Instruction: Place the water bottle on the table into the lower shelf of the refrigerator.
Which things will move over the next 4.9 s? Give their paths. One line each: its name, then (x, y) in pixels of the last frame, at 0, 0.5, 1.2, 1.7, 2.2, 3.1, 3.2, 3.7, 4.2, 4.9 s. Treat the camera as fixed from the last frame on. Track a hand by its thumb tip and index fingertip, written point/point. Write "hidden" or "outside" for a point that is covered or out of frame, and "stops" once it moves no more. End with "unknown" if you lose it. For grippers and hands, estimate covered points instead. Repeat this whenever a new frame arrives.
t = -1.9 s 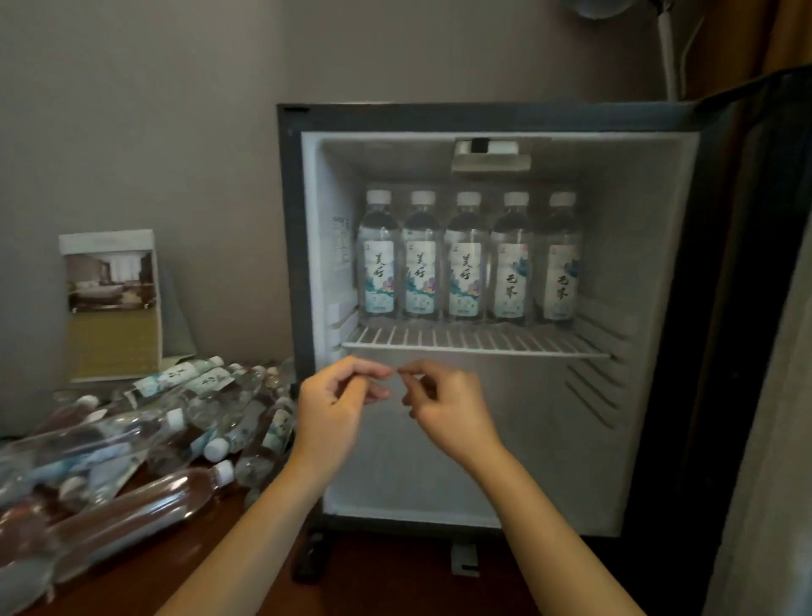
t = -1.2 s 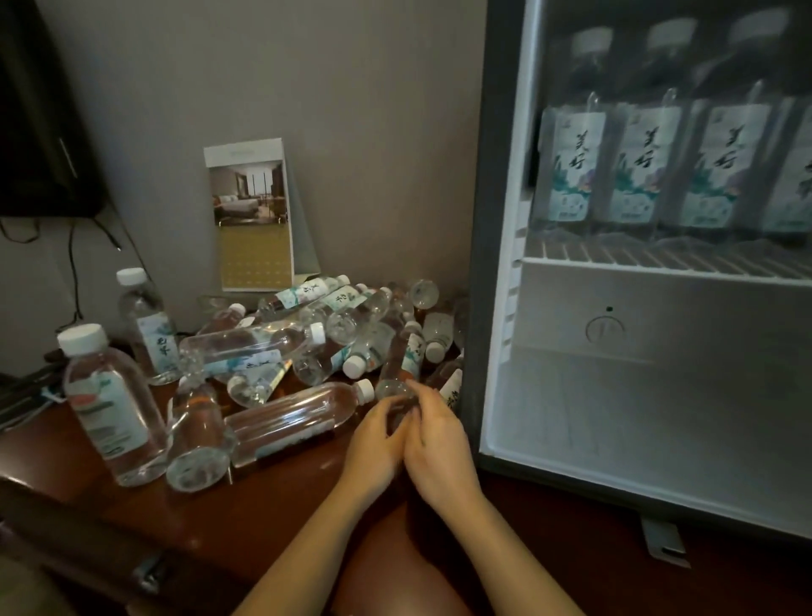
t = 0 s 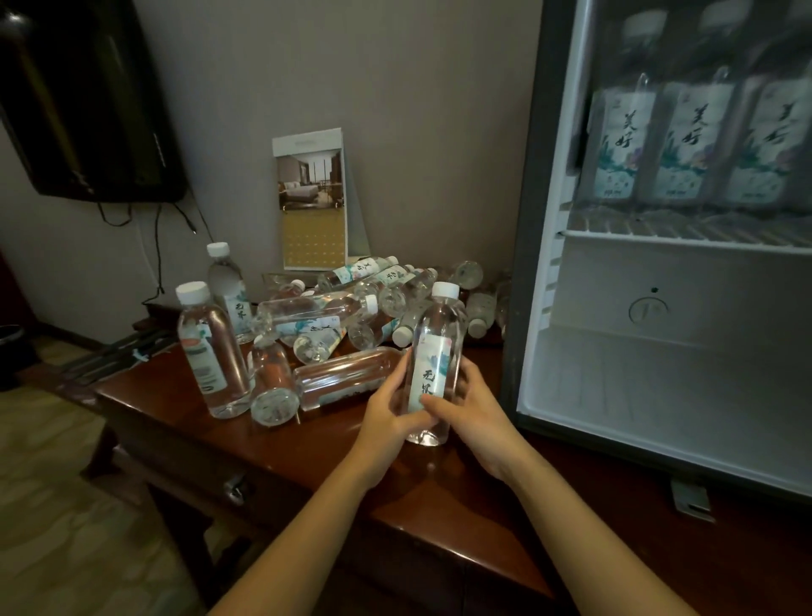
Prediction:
clear water bottle with white cap: (434, 365) (505, 371) (650, 328) (614, 295) (590, 288) (580, 294) stops
clear water bottle with white cap: (346, 377) (346, 377) (346, 377) (346, 377) (346, 377) (346, 377) (346, 377) (346, 377) (359, 367) (397, 376)
left hand: (446, 417)/(422, 348) (525, 426)/(481, 356) (639, 384)/(622, 318) (598, 344)/(584, 308) (581, 339)/(572, 298) (578, 391)/(581, 369) (552, 400)/(562, 391) (351, 380)/(351, 356) (361, 380)/(354, 340) (407, 420)/(378, 363)
right hand: (420, 402)/(441, 350) (478, 422)/(502, 340) (611, 360)/(631, 318) (592, 315)/(611, 291) (572, 304)/(590, 281) (603, 332)/(597, 325) (582, 343)/(570, 344) (417, 384)/(405, 392) (419, 385)/(418, 374) (403, 372)/(426, 329)

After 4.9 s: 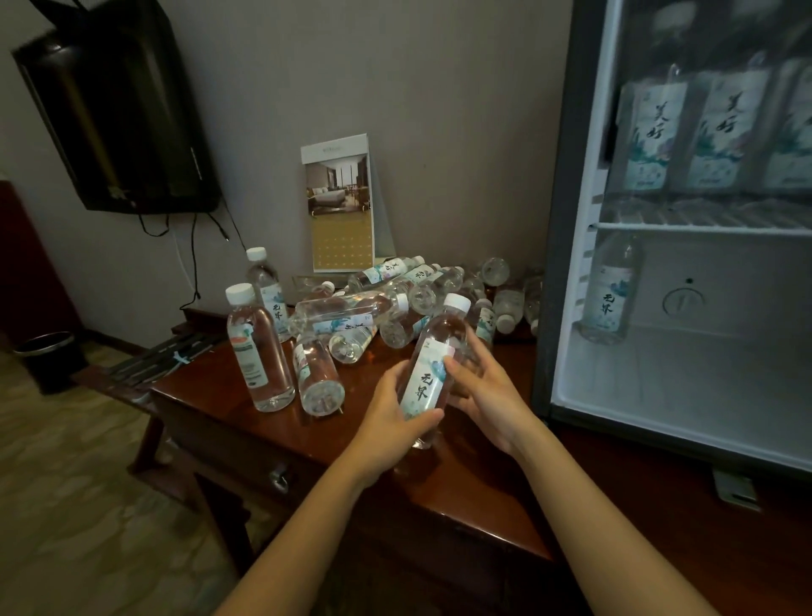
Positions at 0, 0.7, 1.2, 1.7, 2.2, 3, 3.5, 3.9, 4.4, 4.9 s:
clear water bottle with white cap: (433, 370) (543, 384) (679, 349) (707, 321) (669, 293) stops
left hand: (444, 412)/(414, 358) (572, 446)/(544, 372) (716, 421)/(677, 332) (735, 377)/(703, 313) (648, 349)/(649, 313) (606, 374)/(630, 374) (461, 345)/(449, 343) (480, 329)/(460, 334) (473, 346)/(459, 331) (460, 321)/(459, 313)
right hand: (440, 365)/(459, 325) (540, 376)/(546, 320) (687, 345)/(674, 320) (698, 335)/(720, 288) (660, 296)/(682, 270) (616, 370)/(611, 376) (483, 354)/(479, 348) (481, 340)/(472, 334) (477, 342)/(496, 317) (453, 360)/(482, 313)

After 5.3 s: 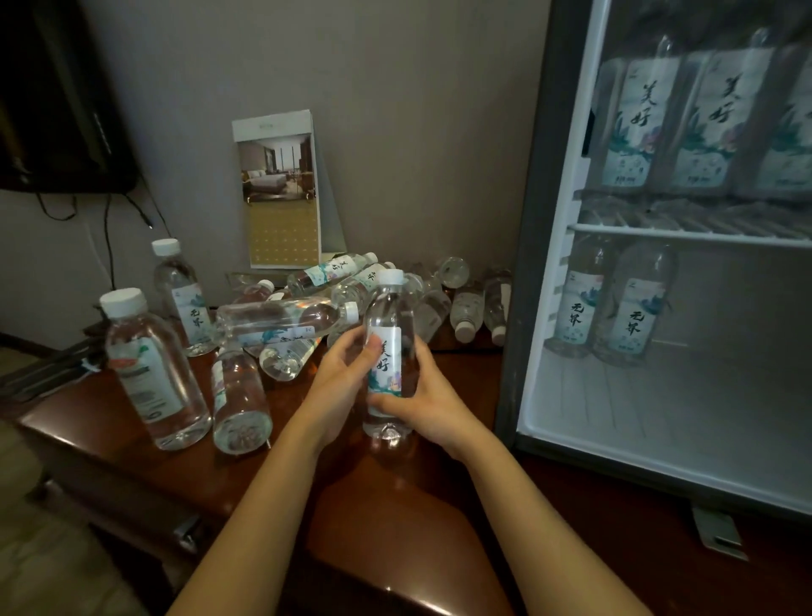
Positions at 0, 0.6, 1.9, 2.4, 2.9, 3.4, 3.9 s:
clear water bottle with white cap: (388, 357) (444, 369) (707, 311) (701, 307) stops
left hand: (383, 339)/(388, 326) (437, 342)/(434, 313) (687, 350)/(687, 319) (691, 353)/(687, 315) (581, 372)/(605, 361) (261, 395)/(265, 382) (272, 410)/(249, 378)
right hand: (361, 402)/(390, 329) (415, 434)/(445, 336) (679, 354)/(710, 317) (674, 348)/(702, 313) (619, 335)/(607, 356) (357, 391)/(355, 423) (274, 364)/(258, 382)

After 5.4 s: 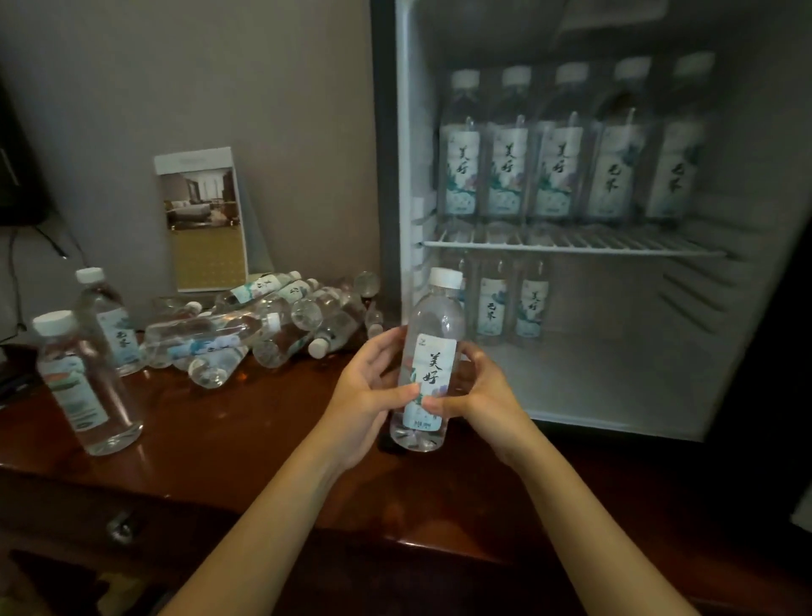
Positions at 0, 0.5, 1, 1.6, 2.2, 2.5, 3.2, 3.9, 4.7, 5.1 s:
clear water bottle with white cap: (428, 362) (581, 339) (587, 312) (575, 301) stops
clear water bottle with white cap: (86, 385) (86, 385) (86, 385) (86, 385) (86, 385) (86, 385) (95, 381) (194, 382) (439, 354) (577, 343)
left hand: (422, 393)/(412, 333) (580, 367)/(558, 312) (559, 335)/(564, 313) (540, 344)/(549, 317) (461, 353)/(472, 338) (337, 389)/(353, 375) (131, 415)/(83, 391) (190, 422)/(183, 398) (445, 402)/(433, 358) (574, 380)/(564, 334)
right hand: (421, 407)/(435, 347) (557, 370)/(582, 325) (570, 337)/(594, 314) (567, 324)/(583, 302) (485, 323)/(478, 326) (350, 346)/(344, 358) (108, 420)/(104, 382) (200, 423)/(187, 375) (444, 392)/(446, 342) (571, 376)/(582, 332)

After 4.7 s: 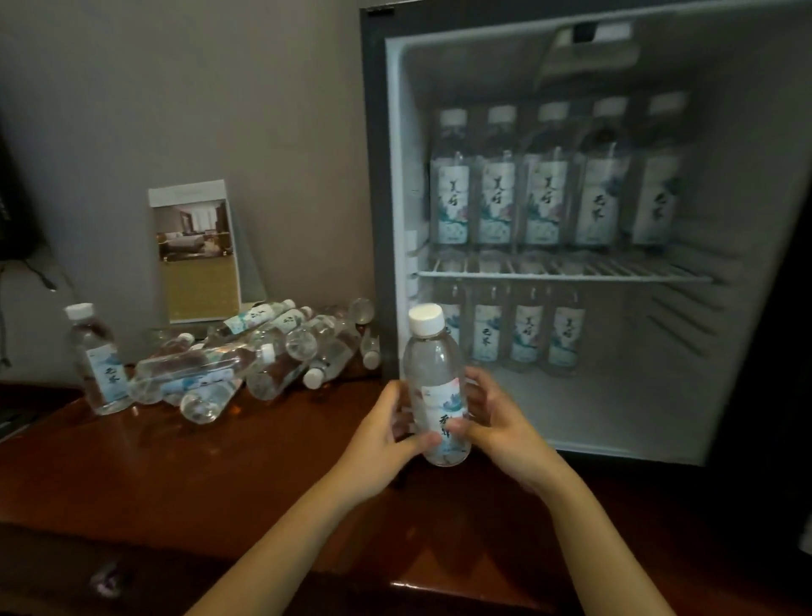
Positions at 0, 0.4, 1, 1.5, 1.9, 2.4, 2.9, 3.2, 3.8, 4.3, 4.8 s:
clear water bottle with white cap: (436, 386) (572, 371) (619, 341) (618, 331) (614, 326) stops
left hand: (445, 434)/(430, 389) (573, 407)/(560, 360) (615, 368)/(589, 336) (589, 365)/(598, 333) (586, 373)/(595, 335) (547, 385)/(559, 367) (417, 438)/(437, 430) (329, 445)/(348, 435) (306, 401)/(299, 373) (286, 401)/(290, 371) (318, 404)/(309, 363)
right hand: (443, 425)/(443, 373) (569, 403)/(578, 358) (616, 367)/(619, 357) (613, 351)/(624, 352) (606, 343)/(618, 348) (594, 347)/(576, 348) (429, 350)/(416, 367) (341, 362)/(329, 385) (334, 377)/(334, 373) (308, 394)/(318, 369) (332, 370)/(341, 354)

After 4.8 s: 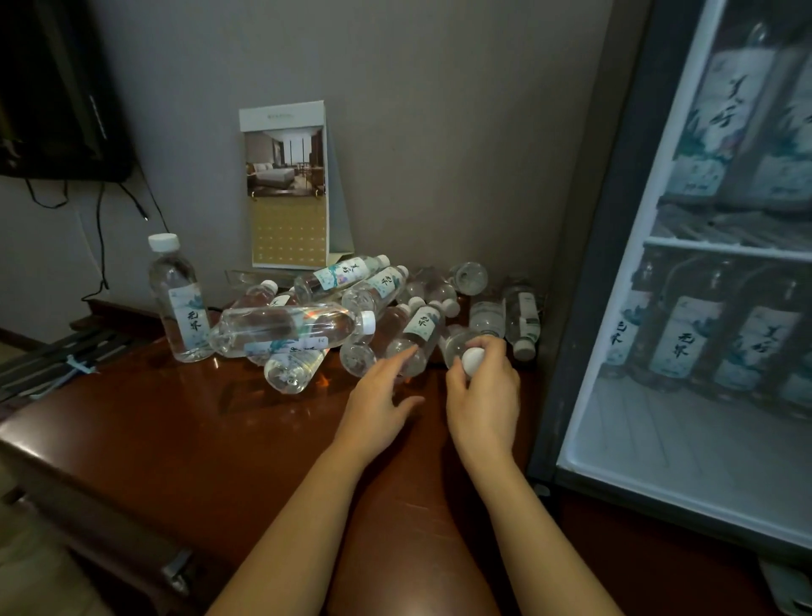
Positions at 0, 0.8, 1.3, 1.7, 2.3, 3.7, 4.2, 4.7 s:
clear water bottle with white cap: (464, 351) (441, 363) (438, 366) (432, 418) (701, 431) (636, 334) stops
left hand: (424, 396)/(416, 341) (455, 410)/(436, 363) (432, 394)/(433, 368) (425, 436)/(429, 414) (688, 476)/(673, 413) (633, 400)/(613, 312) (637, 454)/(653, 386) (455, 448)/(488, 439)
right hand: (455, 359)/(468, 339) (441, 336)/(461, 307) (449, 354)/(452, 324) (436, 455)/(452, 355) (690, 490)/(772, 386) (637, 374)/(644, 322) (683, 372)/(677, 353) (522, 390)/(519, 413)

